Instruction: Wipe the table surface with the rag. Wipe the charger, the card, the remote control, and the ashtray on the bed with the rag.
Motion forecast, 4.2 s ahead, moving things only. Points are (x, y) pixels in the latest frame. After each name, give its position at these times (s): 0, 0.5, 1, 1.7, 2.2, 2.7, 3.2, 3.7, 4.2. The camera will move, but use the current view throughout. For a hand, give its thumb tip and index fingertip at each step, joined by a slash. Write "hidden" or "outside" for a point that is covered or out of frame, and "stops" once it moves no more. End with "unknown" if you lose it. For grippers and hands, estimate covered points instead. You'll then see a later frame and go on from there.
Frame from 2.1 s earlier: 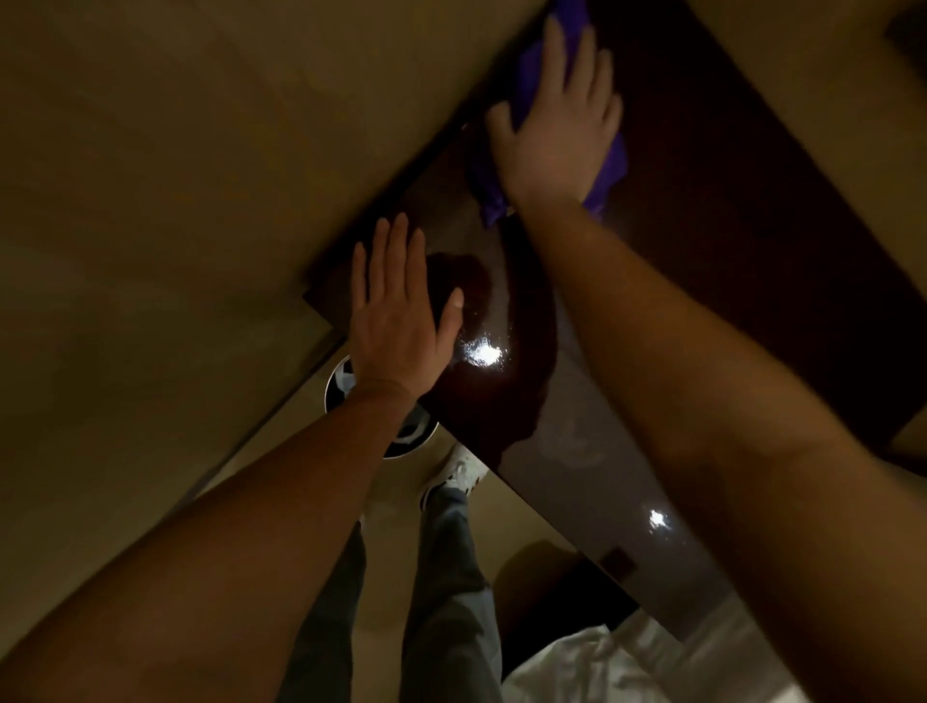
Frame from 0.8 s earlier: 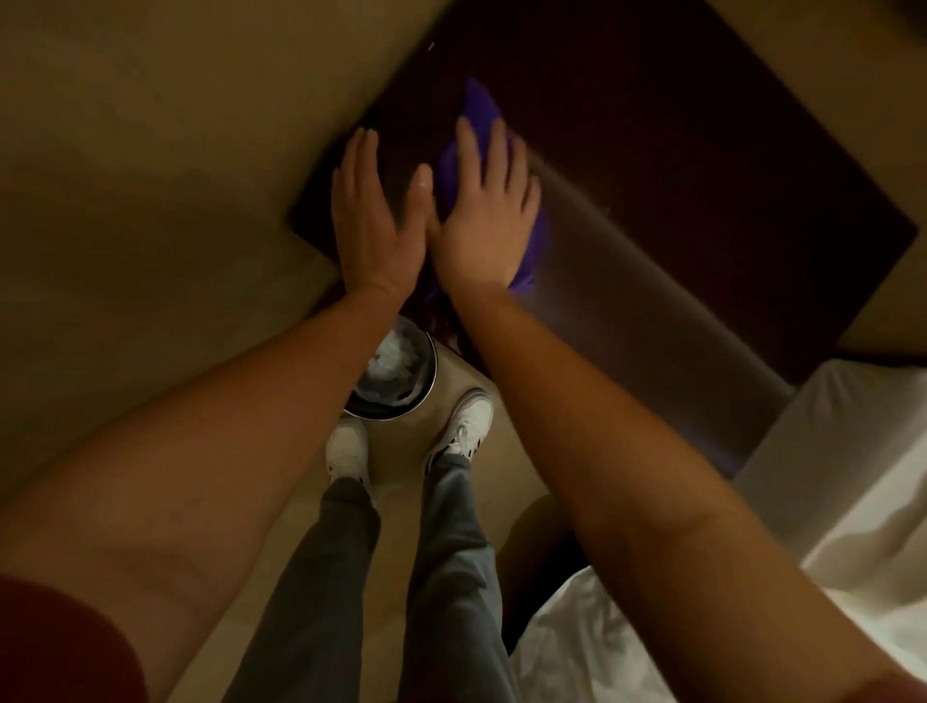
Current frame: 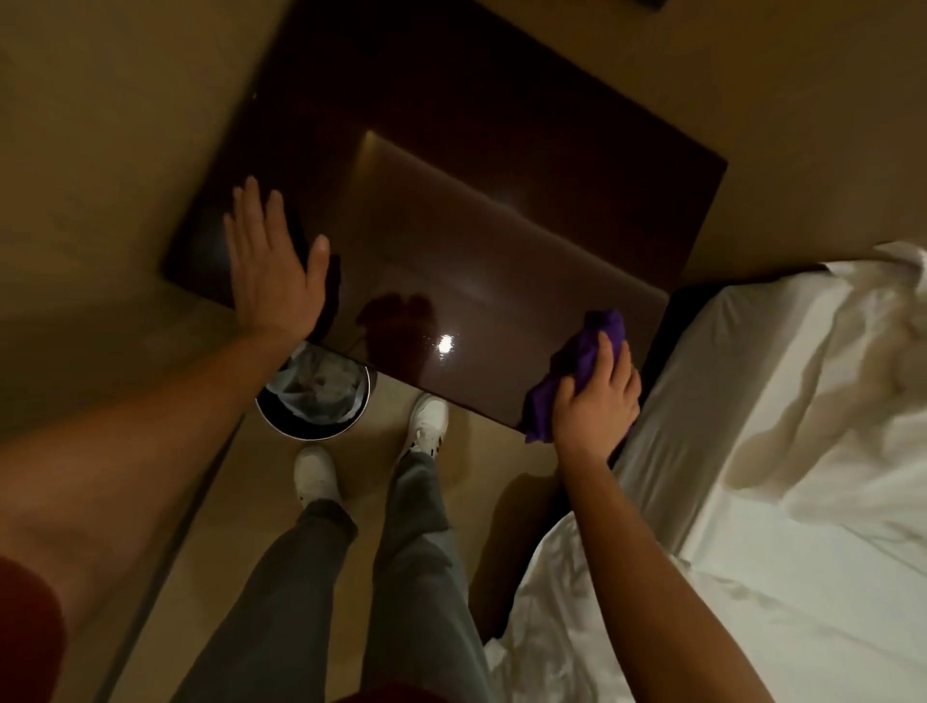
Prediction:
purple rag: (575, 373) (602, 314) (580, 319) (644, 433) (622, 666) outside outside outside outside
left hand: (319, 232)/(270, 195) (581, 297)/(585, 302) (589, 318)/(579, 306) (651, 392)/(620, 323) (662, 644)/(655, 621) outside outside outside outside
right hand: (566, 383)/(604, 343) (593, 318)/(645, 266) (608, 332)/(640, 292) (659, 433)/(671, 414) (650, 677)/(666, 637) outside outside outside outside

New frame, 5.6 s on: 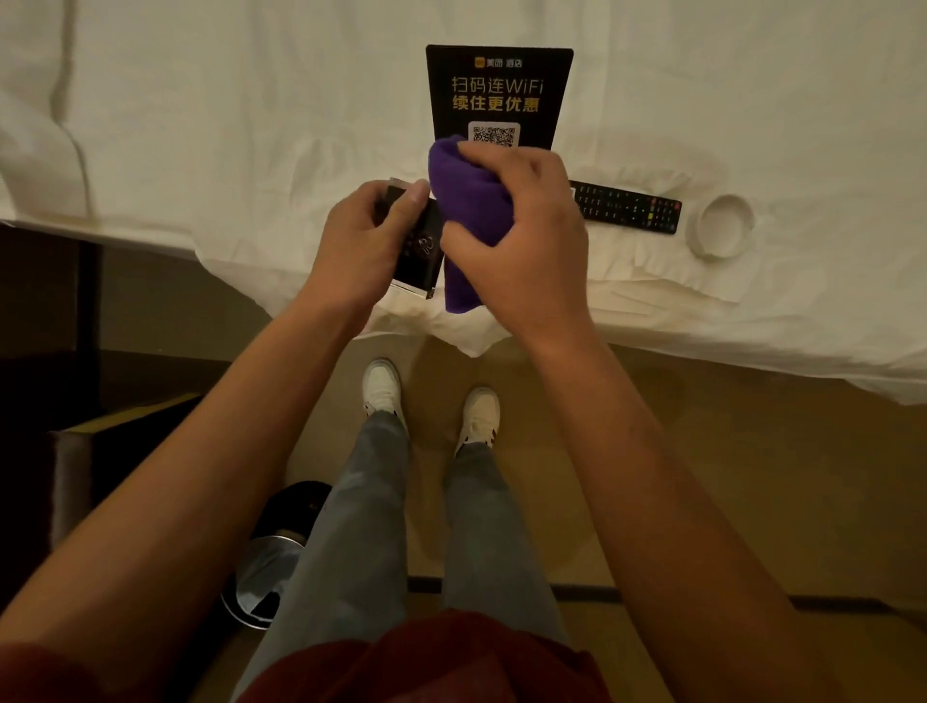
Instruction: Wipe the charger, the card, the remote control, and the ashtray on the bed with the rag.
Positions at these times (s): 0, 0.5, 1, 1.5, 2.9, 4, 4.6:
purple rag: (472, 217) (500, 269) (430, 246) (469, 275) (457, 261) (482, 329) (524, 324)
small black acrylic stand (charger): (416, 242) (393, 254) (392, 256) (363, 243) (368, 251) (365, 155) (389, 177)
left hand: (419, 183)/(421, 209) (394, 204)/(391, 222) (368, 175)/(427, 201) (334, 178)/(388, 204) (383, 242)/(386, 213) (370, 166)/(371, 140) (458, 126)/(445, 76)
right hand: (448, 220)/(477, 140) (475, 264)/(510, 199) (398, 251)/(433, 176) (454, 254)/(493, 195) (435, 253)/(445, 191) (477, 289)/(505, 267) (527, 290)/(554, 265)

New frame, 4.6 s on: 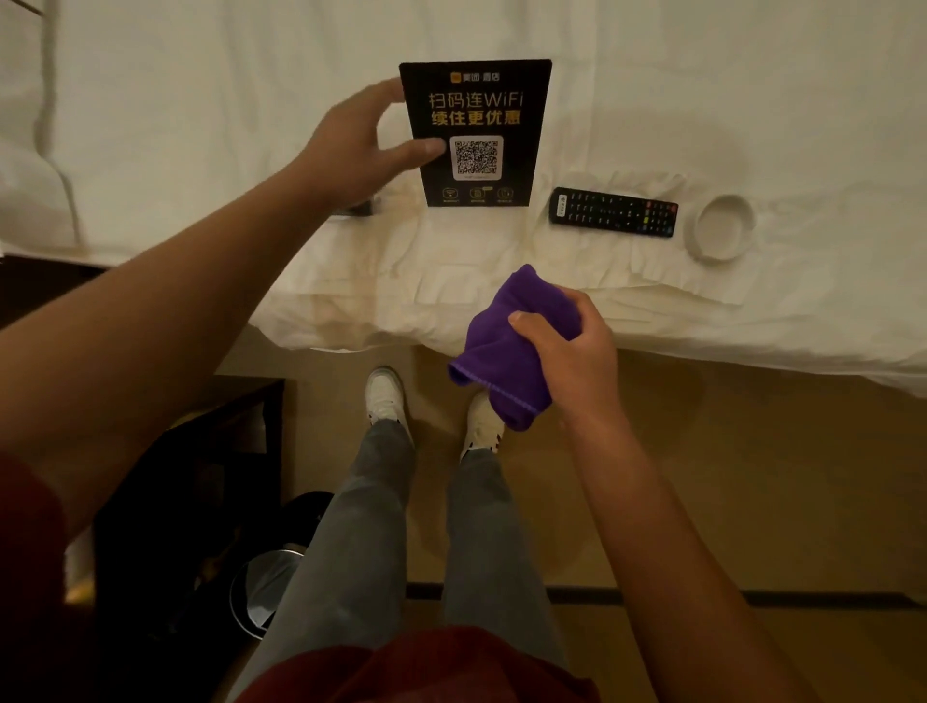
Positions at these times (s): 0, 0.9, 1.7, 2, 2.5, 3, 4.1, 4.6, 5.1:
purple rag: (511, 345) (503, 238) (496, 295) (539, 393) (543, 314) (509, 340) (613, 316) (562, 354) (594, 348)
black WiFi QR code card: (477, 133) (502, 235) (503, 248) (468, 188) (508, 304) (498, 311) (490, 267) (466, 253) (537, 232)
left hand: (436, 145)/(421, 94) (450, 174)/(498, 194) (456, 209)/(492, 220) (407, 153)/(441, 155) (496, 222)/(572, 266) (466, 226)/(543, 275) (444, 248)/(458, 237) (434, 259)/(453, 265) (487, 268)/(494, 236)
right hand: (513, 311)/(541, 283) (474, 271)/(501, 196) (468, 318)/(494, 254) (552, 363)/(570, 325) (532, 286)/(574, 246) (478, 349)/(504, 282) (607, 297)/(643, 245) (543, 344)/(580, 284) (582, 312)/(625, 240)

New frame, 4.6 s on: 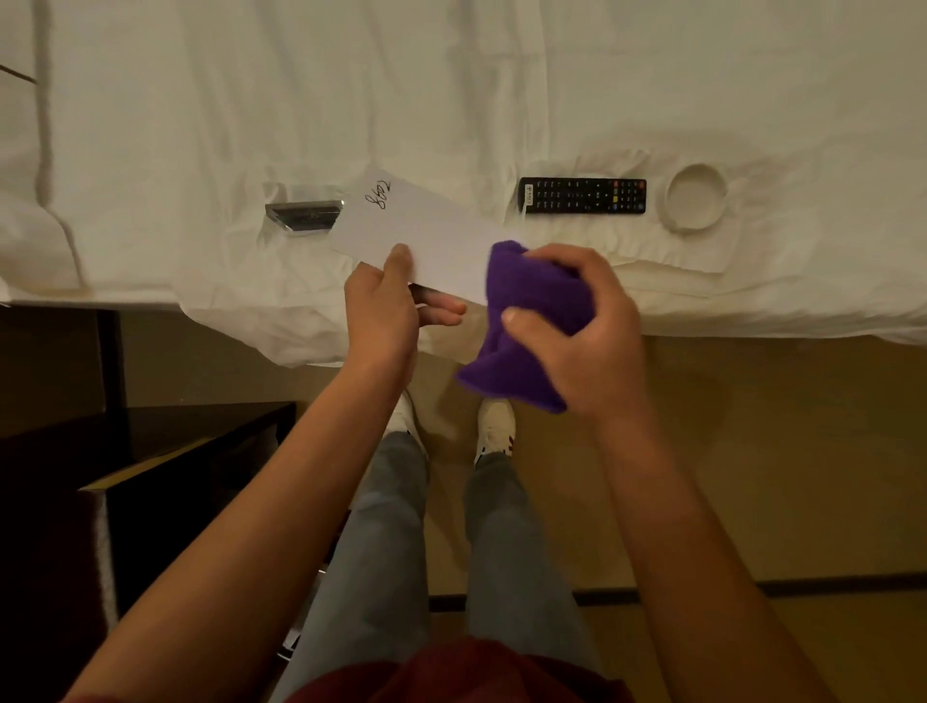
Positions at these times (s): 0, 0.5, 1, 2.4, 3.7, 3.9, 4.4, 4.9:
purple rag: (524, 325) (560, 318) (542, 393) (486, 269) (705, 268) (693, 248) (693, 225) (753, 179)
black WiFi QR code card: (423, 239) (482, 207) (530, 302) (439, 178) (425, 175) stops
black remote control: (582, 196) (582, 196) (582, 196) (582, 196) (582, 196) (582, 196) (585, 198) (613, 195)
left hand: (400, 252)/(420, 257) (445, 251)/(452, 221) (524, 289)/(514, 279) (401, 212)/(416, 174) (594, 217)/(592, 183) (592, 213)/(597, 177) (581, 205)/(587, 166) (626, 224)/(602, 184)
right hand: (504, 317)/(534, 255) (542, 284)/(577, 208) (496, 351)/(496, 302) (460, 230)/(473, 184) (716, 241)/(732, 207) (703, 219)/(720, 190) (699, 196)/(709, 169) (764, 148)/(768, 102)

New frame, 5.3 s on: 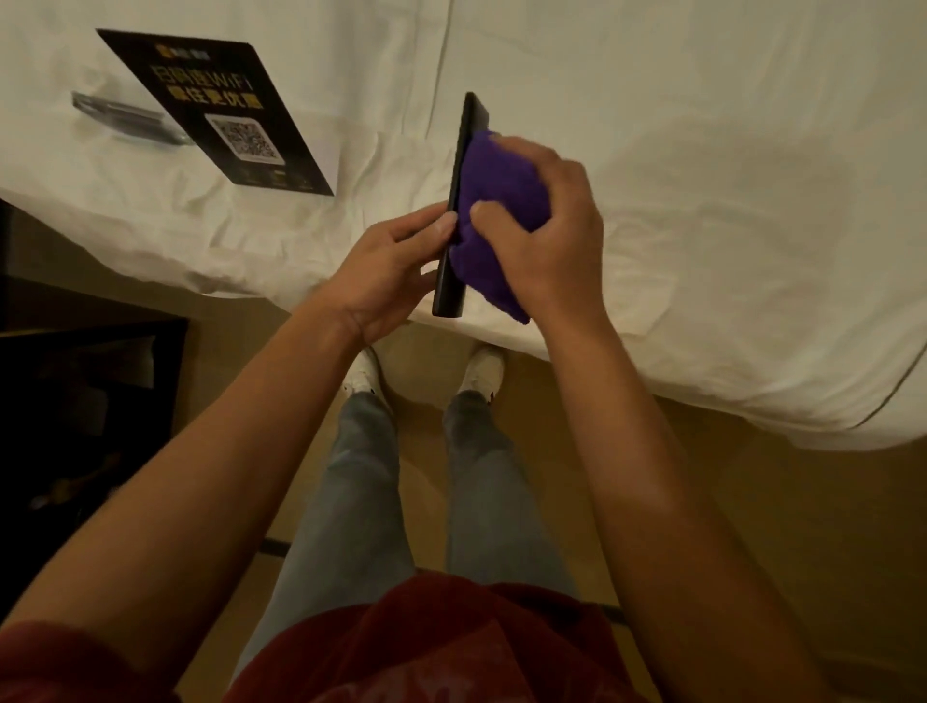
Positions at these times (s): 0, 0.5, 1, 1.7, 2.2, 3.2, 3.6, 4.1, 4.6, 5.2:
purple rag: (497, 217) (437, 313) (438, 305) (485, 232) (480, 325) (602, 281) (637, 285) (638, 292) (643, 221) (525, 334)
black remote control: (459, 206) (448, 178) (446, 194) (457, 204) (442, 200) (466, 206) (446, 194) stops
round white ashtray: (563, 226) (563, 226) (563, 226) (563, 226) (563, 226) (563, 226) (563, 226) (562, 231) (571, 203) (552, 187)
left hand: (450, 227)/(475, 216) (431, 192)/(463, 206) (445, 201)/(458, 198) (423, 164)/(478, 184) (432, 205)/(436, 195) (454, 208)/(458, 185) (580, 258)/(596, 195) (555, 261)/(593, 206) (589, 176)/(582, 173) (580, 129)/(559, 163)
right hand: (478, 203)/(507, 141) (429, 290)/(457, 238) (427, 291)/(460, 244) (457, 226)/(503, 169) (466, 313)/(491, 261) (601, 260)/(625, 219) (638, 263)/(667, 226) (640, 272)/(666, 235) (664, 188)/(681, 162) (526, 301)/(528, 261)

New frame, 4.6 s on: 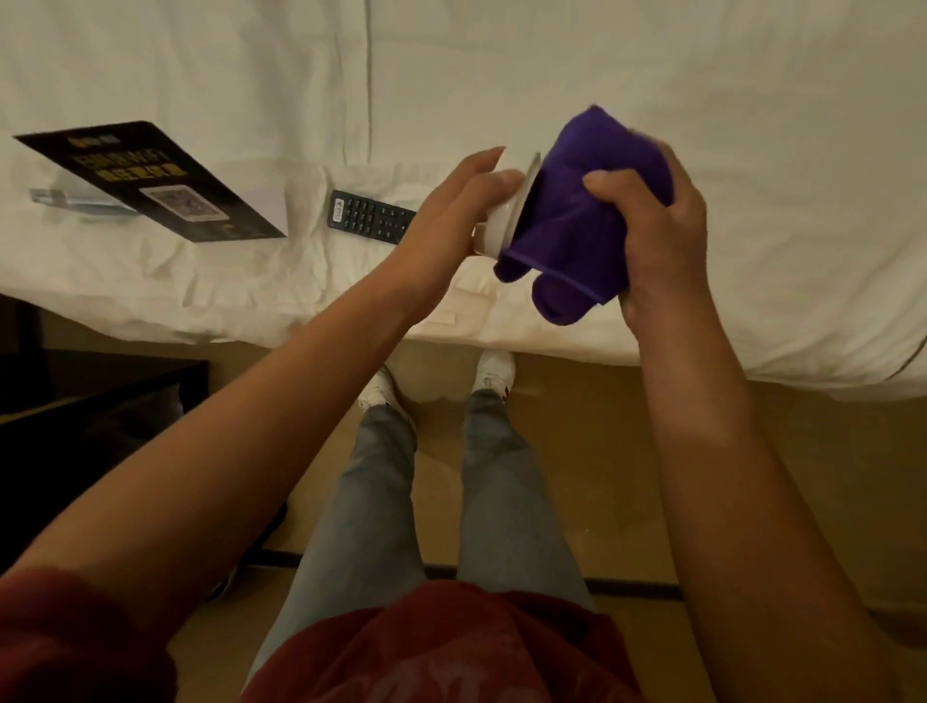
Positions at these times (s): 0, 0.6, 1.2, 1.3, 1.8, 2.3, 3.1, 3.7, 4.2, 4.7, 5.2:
purple rag: (579, 215) (468, 356) (493, 304) (488, 342) (580, 233) (530, 303) (484, 319) (526, 272) (537, 193) (535, 362) (603, 361)
round white ashtray: (507, 206) (473, 198) (471, 205) (472, 201) (488, 224) (470, 207) (475, 188) (457, 194) (475, 188) (487, 231) (540, 245)
left hand: (509, 180)/(513, 172) (475, 140)/(481, 170) (485, 145)/(480, 184) (486, 144)/(485, 156) (486, 174)/(492, 165) (450, 204)/(446, 199) (470, 217)/(451, 182) (452, 170)/(454, 147) (440, 155)/(484, 143) (474, 184)/(488, 190) (555, 214)/(527, 221)
right hand: (592, 178)/(609, 144) (462, 323)/(457, 281) (489, 269)/(487, 231) (490, 308)/(485, 268) (558, 208)/(574, 137) (524, 288)/(563, 226) (471, 310)/(514, 252) (526, 246)/(566, 194) (503, 178)/(563, 85) (499, 346)/(499, 301) (582, 340)/(588, 298)

